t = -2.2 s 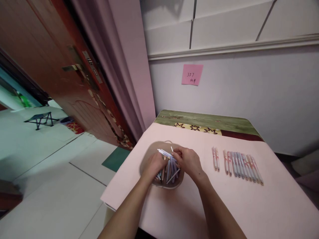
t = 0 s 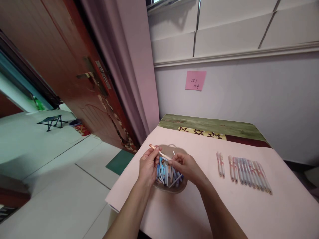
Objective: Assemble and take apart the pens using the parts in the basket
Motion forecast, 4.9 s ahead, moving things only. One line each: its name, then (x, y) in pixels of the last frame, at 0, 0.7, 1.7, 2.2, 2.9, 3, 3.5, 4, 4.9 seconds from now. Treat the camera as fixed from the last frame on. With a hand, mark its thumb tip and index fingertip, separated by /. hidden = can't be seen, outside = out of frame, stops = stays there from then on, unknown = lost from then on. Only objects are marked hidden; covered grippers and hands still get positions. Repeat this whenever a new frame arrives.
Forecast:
beige basket of pen parts: (169, 169) (169, 169) (169, 169) (169, 169) (168, 168) (168, 168) (168, 168) (167, 166) (160, 154)
peach pen barrel: (157, 151) (158, 152) (164, 159) (156, 151) hidden hidden hidden hidden hidden
left hand: (161, 149)/(158, 148) (163, 156)/(160, 156) (166, 162)/(166, 161) (159, 156)/(156, 148) (169, 173)/(175, 167) (165, 168)/(169, 166) (177, 181)/(177, 170) (153, 165)/(151, 161) (148, 156)/(147, 157)
right hand: (171, 160)/(172, 164) (182, 151)/(182, 155) (171, 160)/(165, 148) (180, 153)/(179, 145) (188, 163)/(189, 158) (188, 162)/(189, 158) (187, 160)/(188, 158) (183, 175)/(182, 177) (180, 167)/(178, 168)

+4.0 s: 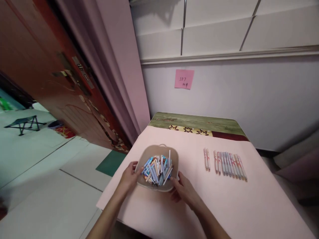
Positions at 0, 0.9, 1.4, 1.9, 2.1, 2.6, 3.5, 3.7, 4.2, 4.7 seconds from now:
beige basket of pen parts: (158, 168) (151, 156) (145, 153) stops
pink patterned pen: (206, 159) (206, 159) (206, 159) (206, 159) (206, 159) (191, 170) (188, 171) (183, 170) (185, 172) (184, 168)
pink patterned pen: (208, 159) (208, 159) (208, 159) (208, 159) (208, 159) (196, 170) (195, 171) (200, 171) (202, 177) (202, 177)
left hand: (145, 167)/(143, 163) (139, 159)/(139, 160) (136, 162)/(135, 159) unknown
right hand: (173, 175)/(173, 175) (170, 168)/(169, 168) (194, 184)/(191, 186) (216, 165)/(216, 167) (206, 160)/(211, 159) (195, 176)/(193, 183) (193, 176)/(189, 182) (199, 179)/(199, 184) (191, 177)/(184, 185) (192, 177)/(189, 186)

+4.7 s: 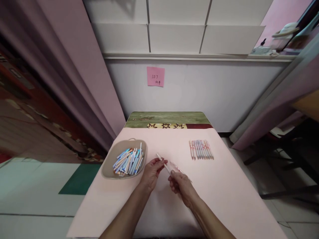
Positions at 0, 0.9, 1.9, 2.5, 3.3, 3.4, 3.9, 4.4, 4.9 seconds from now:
beige basket of pen parts: (125, 159) (125, 159) (125, 159) (125, 160) (122, 168) stops
pink patterned pen: (164, 165) (166, 165) (171, 171) hidden hidden hidden hidden hidden hidden
pink patterned pen: (177, 169) (177, 169) (177, 169) (178, 171) (172, 181) (172, 179) (176, 170) (175, 168) (181, 175)
white pen refill: hidden hidden (167, 165) (161, 158) stops
left hand: (165, 162)/(162, 160) (166, 162)/(164, 161) (159, 168)/(159, 162) (138, 177)/(140, 174) (167, 167)/(167, 165) (167, 166)/(166, 165) (167, 162)/(166, 160) (166, 162)/(165, 160) (159, 158)/(157, 155)
right hand: (172, 171)/(171, 180) (172, 173)/(173, 177) (175, 178)/(175, 179) (180, 175)/(181, 172) (173, 179)/(168, 187) (172, 181)/(172, 185) (177, 174)/(174, 181) (178, 173)/(174, 182) (180, 178)/(181, 179)

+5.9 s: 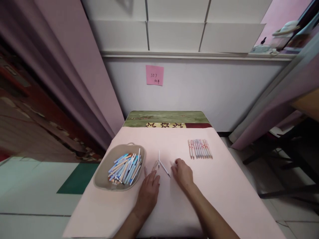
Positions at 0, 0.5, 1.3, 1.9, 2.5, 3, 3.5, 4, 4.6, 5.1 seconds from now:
peach patterned pen: (190, 149) (190, 149) (183, 148) (169, 171) (163, 171) (164, 171) (170, 175) (169, 181) hidden hidden
pink patterned pen: (192, 149) (192, 149) (192, 149) (192, 149) (192, 149) (192, 149) (192, 149) (192, 149) (193, 146) (164, 173)
left hand: (157, 184)/(161, 177) (154, 186)/(158, 174) (167, 166)/(168, 162) (169, 163)/(168, 162) (163, 163)/(162, 162) (163, 162)/(162, 161) (160, 158)/(158, 154) (159, 174)/(159, 168) (162, 183)/(164, 176) (163, 174)/(165, 171)
right hand: (175, 166)/(176, 164) (180, 156)/(180, 157) (188, 156)/(187, 158) (172, 179)/(174, 183) (167, 181)/(169, 182) (170, 175)/(168, 179) (175, 179)/(178, 180) (170, 185)/(172, 184) (193, 155)/(196, 157) (168, 187)/(170, 194)

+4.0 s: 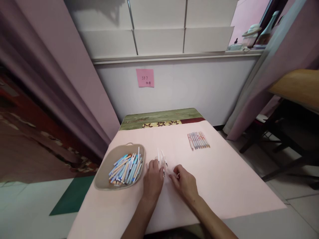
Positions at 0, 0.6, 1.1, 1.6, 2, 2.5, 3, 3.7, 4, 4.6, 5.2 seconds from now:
pink patterned pen: (190, 142) (190, 139) (165, 166) (165, 166) (166, 166) (166, 165) (172, 171) (173, 171) (181, 166) hidden hidden
pale lilac patterned pen: (193, 141) (193, 141) (193, 141) (193, 141) (193, 141) (193, 141) (193, 141) (193, 141) (193, 141) (192, 138) (175, 158)
left hand: (161, 167)/(160, 161) (164, 176)/(165, 169) (164, 163)/(166, 162) (163, 163)/(163, 163) (164, 163)/(163, 162) (165, 162)/(163, 162) (160, 158)/(158, 158) (162, 168)/(166, 166) (157, 167)/(159, 160) (176, 183)/(179, 172) (169, 165)/(169, 160)
right hand: (172, 176)/(174, 175) (192, 146)/(194, 147) (171, 176)/(173, 183) (171, 170)/(169, 178) (172, 170)/(170, 177) (170, 174)/(174, 175) (174, 174)/(178, 174) (175, 174)/(179, 177) (184, 167)/(186, 173) (194, 146)/(197, 147) (181, 161)/(183, 166)

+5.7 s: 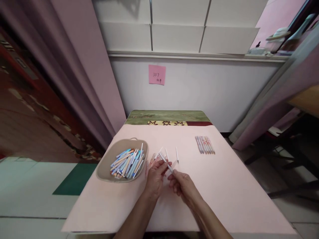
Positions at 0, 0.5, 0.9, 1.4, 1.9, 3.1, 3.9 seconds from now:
pale lilac patterned pen: (166, 163) (167, 165) (168, 164) (168, 162) (179, 173) hidden hidden
left hand: (168, 163)/(167, 162) (167, 163)/(166, 161) (166, 161)/(166, 158) (167, 160)/(166, 157) (161, 152)/(159, 151) (163, 176)/(162, 165) (164, 175)/(167, 172)
right hand: (173, 172)/(171, 179) (174, 172)/(173, 175) (176, 169)/(174, 174) (175, 171)/(175, 173) (181, 178)/(183, 179) (171, 157)/(170, 155) (201, 146)/(200, 147)

